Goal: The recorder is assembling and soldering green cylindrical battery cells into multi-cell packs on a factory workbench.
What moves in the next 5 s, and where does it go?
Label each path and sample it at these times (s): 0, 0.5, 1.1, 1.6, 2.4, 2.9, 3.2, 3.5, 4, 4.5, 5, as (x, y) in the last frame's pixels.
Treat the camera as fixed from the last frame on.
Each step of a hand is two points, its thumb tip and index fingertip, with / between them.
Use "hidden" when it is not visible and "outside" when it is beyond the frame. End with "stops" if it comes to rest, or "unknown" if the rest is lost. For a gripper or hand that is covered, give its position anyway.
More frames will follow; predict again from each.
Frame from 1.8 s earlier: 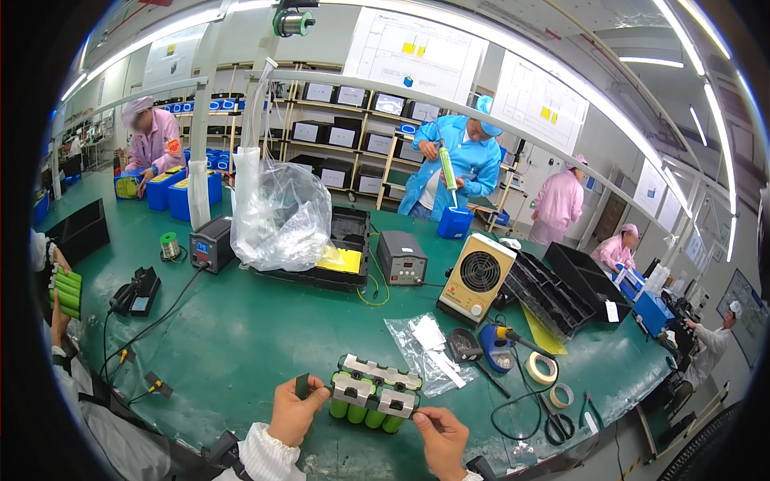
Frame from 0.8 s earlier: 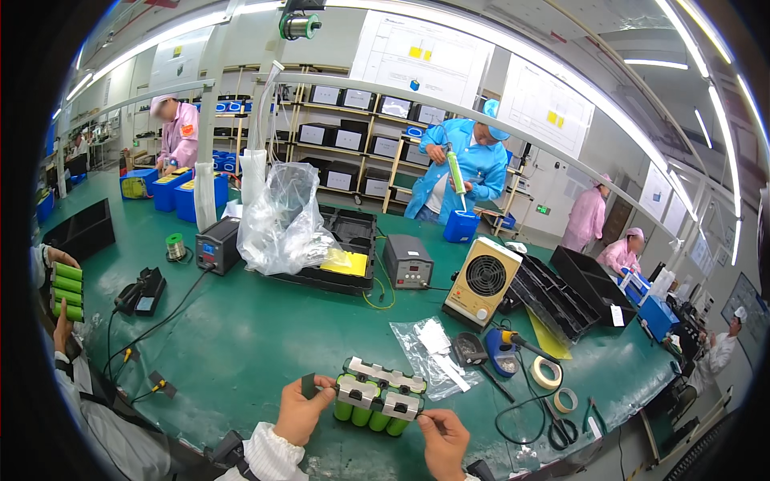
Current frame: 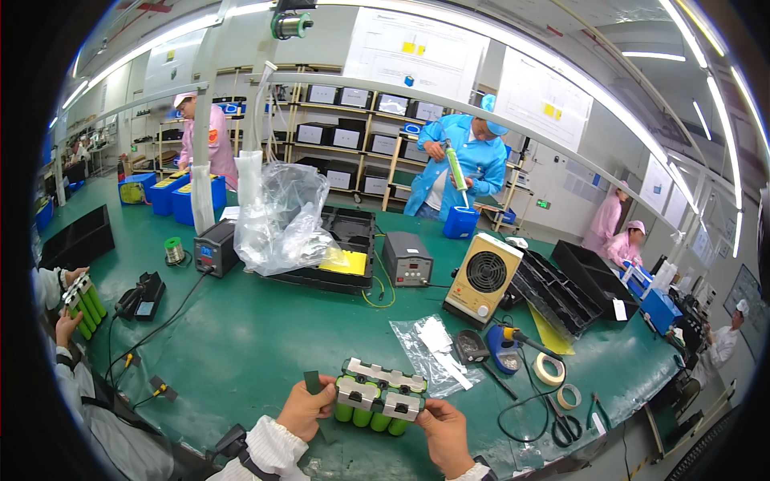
green cylindrical-cell battery pack: (379, 397) (379, 397) (384, 397) (383, 393) (380, 395) (381, 396) (380, 395) (384, 397) (379, 396) (367, 416) (355, 418)
dark green insulating strip: (313, 384) (318, 385) (324, 402) (335, 401) (324, 399) (314, 388) (314, 385) (303, 384) (311, 412) (279, 421) (310, 461)
dark green insulating strip: (375, 410) (379, 411) (382, 412) (381, 411) (378, 410) (377, 412) (377, 412) (381, 409) (371, 404) (340, 419) hidden
left hand: (334, 386)/(334, 384) (336, 380)/(340, 386) (347, 403)/(343, 385) (371, 413)/(342, 383) (350, 403)/(340, 386) (332, 382)/(339, 386) (331, 379)/(338, 384) (322, 378)/(326, 375) (320, 407)/(336, 409) (298, 419)/(307, 424) (325, 458)/(308, 444)
right hand: (420, 411)/(421, 401) (425, 410)/(428, 406) (405, 421)/(420, 404) (384, 416)/(422, 402) (411, 417)/(419, 403) (420, 413)/(417, 407) (420, 410)/(417, 405) (422, 411)/(424, 402) (410, 416)/(411, 395) (366, 456)/(387, 447) (383, 415)/(381, 396)

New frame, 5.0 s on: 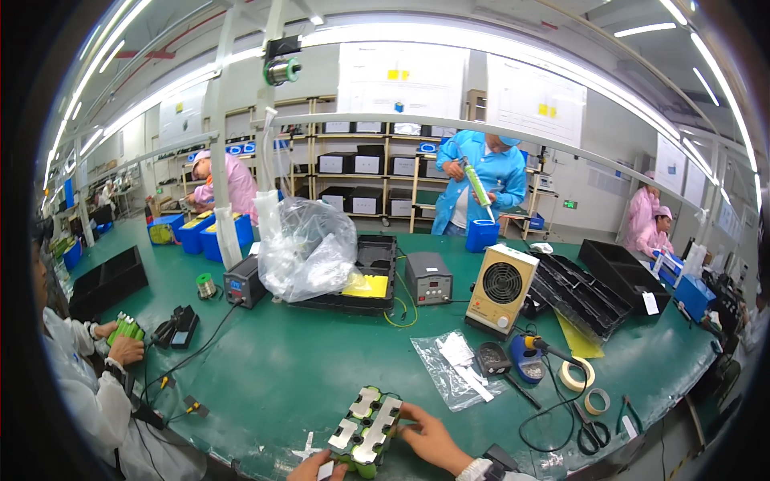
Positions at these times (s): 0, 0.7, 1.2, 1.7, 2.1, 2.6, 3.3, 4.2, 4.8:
dark green insulating strip: (326, 470) (277, 426) outside outside outside outside outside stops
left hand: (341, 468)/(325, 455) (305, 428)/(305, 427) (362, 477)/(370, 477) outside/(390, 478) outside outside outside outside outside
right hand: (401, 428)/(399, 411) (399, 447)/(414, 428) (428, 469)/(433, 458) outside outside outside outside outside outside

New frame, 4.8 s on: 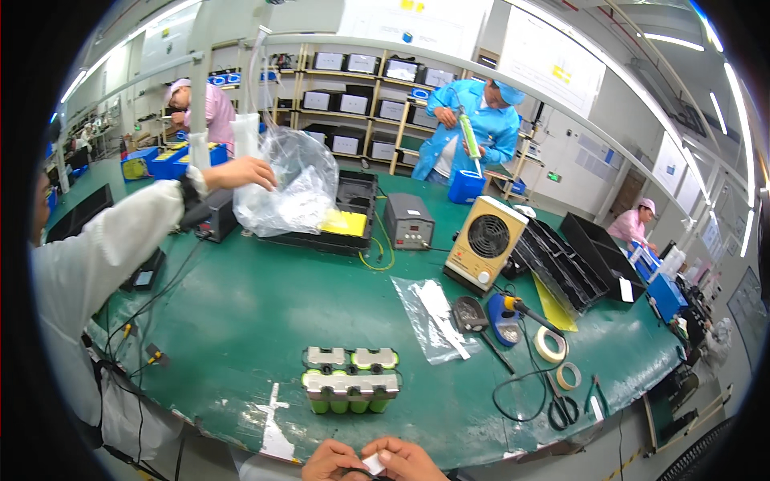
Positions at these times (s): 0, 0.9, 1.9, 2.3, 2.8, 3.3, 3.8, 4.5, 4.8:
dark green insulating strip: (360, 471) (341, 455) (323, 450) (325, 446) (333, 442) (333, 445) (332, 442) (330, 438) (338, 452)
white backing paper strip: (373, 463) (400, 460) (466, 358) (457, 346) (467, 353) (461, 349) (451, 337) (444, 337) (444, 337)
left hand: (366, 473)/(360, 467) (370, 476)/(341, 442) (325, 480)/(314, 460) (335, 459)/(323, 440) (342, 458)/(331, 439) (342, 463)/(330, 444) (345, 457)/(331, 438) (335, 457)/(325, 426) (343, 470)/(326, 435)
right hand: (376, 455)/(370, 458) (408, 456)/(408, 449) (483, 373)/(482, 376) (475, 355)/(473, 360) (483, 375)/(481, 370) (481, 345)/(481, 349) (467, 372)/(477, 364) (479, 367)/(478, 350) (428, 441)/(435, 420)

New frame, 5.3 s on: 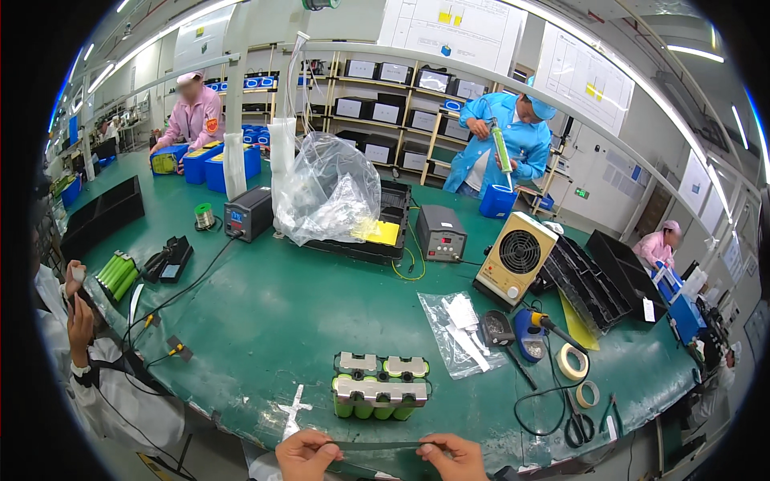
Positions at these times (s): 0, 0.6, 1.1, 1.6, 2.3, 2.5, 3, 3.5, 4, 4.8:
dark green insulating strip: (378, 446) (377, 411) (379, 404) (379, 403) (377, 401) (378, 401) (379, 401) stops
left hand: (326, 445)/(324, 439) (330, 409)/(327, 407) (327, 401)/(325, 400) (327, 396)/(325, 395) (325, 395)/(323, 396) (327, 395)/(325, 394) (331, 391)/(327, 389) (328, 381)/(333, 378) (331, 382)/(338, 379) (378, 406)/(336, 383)
right hand: (425, 446)/(423, 443) (426, 412)/(426, 404) (430, 406)/(428, 403) (432, 403)/(429, 400) (431, 404)/(429, 400) (432, 403)/(430, 399) (429, 398)/(428, 393) (431, 392)/(430, 384) (434, 389)/(430, 386) (391, 406)/(422, 388)

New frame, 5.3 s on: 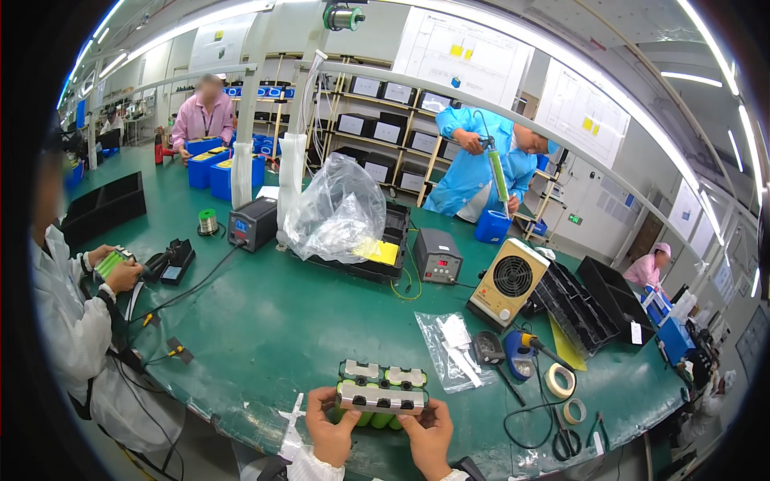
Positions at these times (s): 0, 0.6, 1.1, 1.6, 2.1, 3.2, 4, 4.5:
green cylindrical-cell battery pack: (381, 393) (379, 394) (371, 393) (378, 399) (380, 413) (379, 382) (395, 409) (395, 409)
dark green insulating strip: (379, 410) (377, 410) (366, 405) (360, 412) hidden hidden hidden hidden
left hand: (359, 410)/(336, 393) (328, 395)/(335, 399) (378, 451)/(328, 407) (389, 466)/(356, 407) (374, 452)/(337, 412) (357, 393)/(333, 404) (311, 353)/(300, 376) (278, 195)/(262, 228)
right hand: (400, 414)/(418, 402) (421, 409)/(418, 397) (400, 413)/(400, 383) (396, 436)/(405, 411) (430, 425)/(436, 406) (387, 398)/(395, 394) (452, 366)/(445, 377) (456, 371)/(452, 382)

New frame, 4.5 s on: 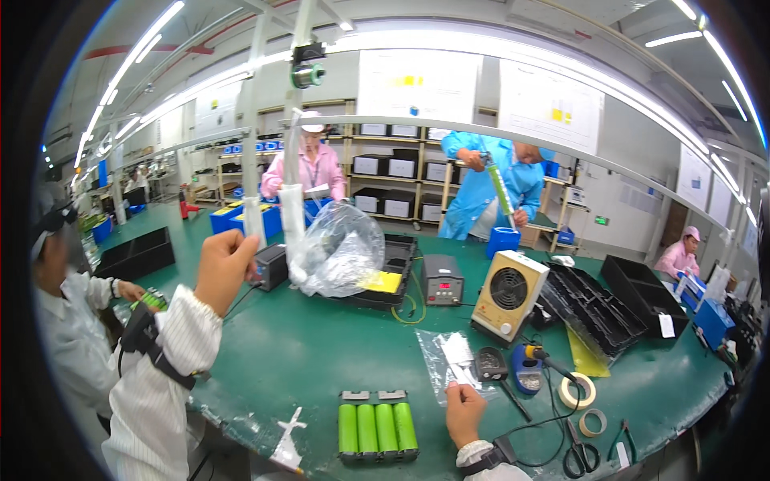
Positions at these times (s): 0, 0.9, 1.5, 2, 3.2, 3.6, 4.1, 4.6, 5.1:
solder wire: hidden hidden (313, 68) (311, 70) (255, 350) (281, 349) (321, 463) (273, 352) (252, 329)
left hand: (256, 236)/(246, 262) (273, 112)/(265, 109) (316, 58)/(312, 58) (315, 68)/(307, 71) (295, 437)/(290, 435) (346, 467)/(342, 461) (302, 464)/(300, 458) (325, 443)/(321, 442) (303, 397)/(299, 397)
right hand: (451, 387)/(449, 398) (442, 398)/(451, 388) (441, 342)/(446, 335) (440, 338)/(444, 335) (424, 413)/(427, 404) (406, 457)/(408, 451) (341, 470)/(348, 467) (376, 459)/(385, 457) (421, 399)/(426, 401)

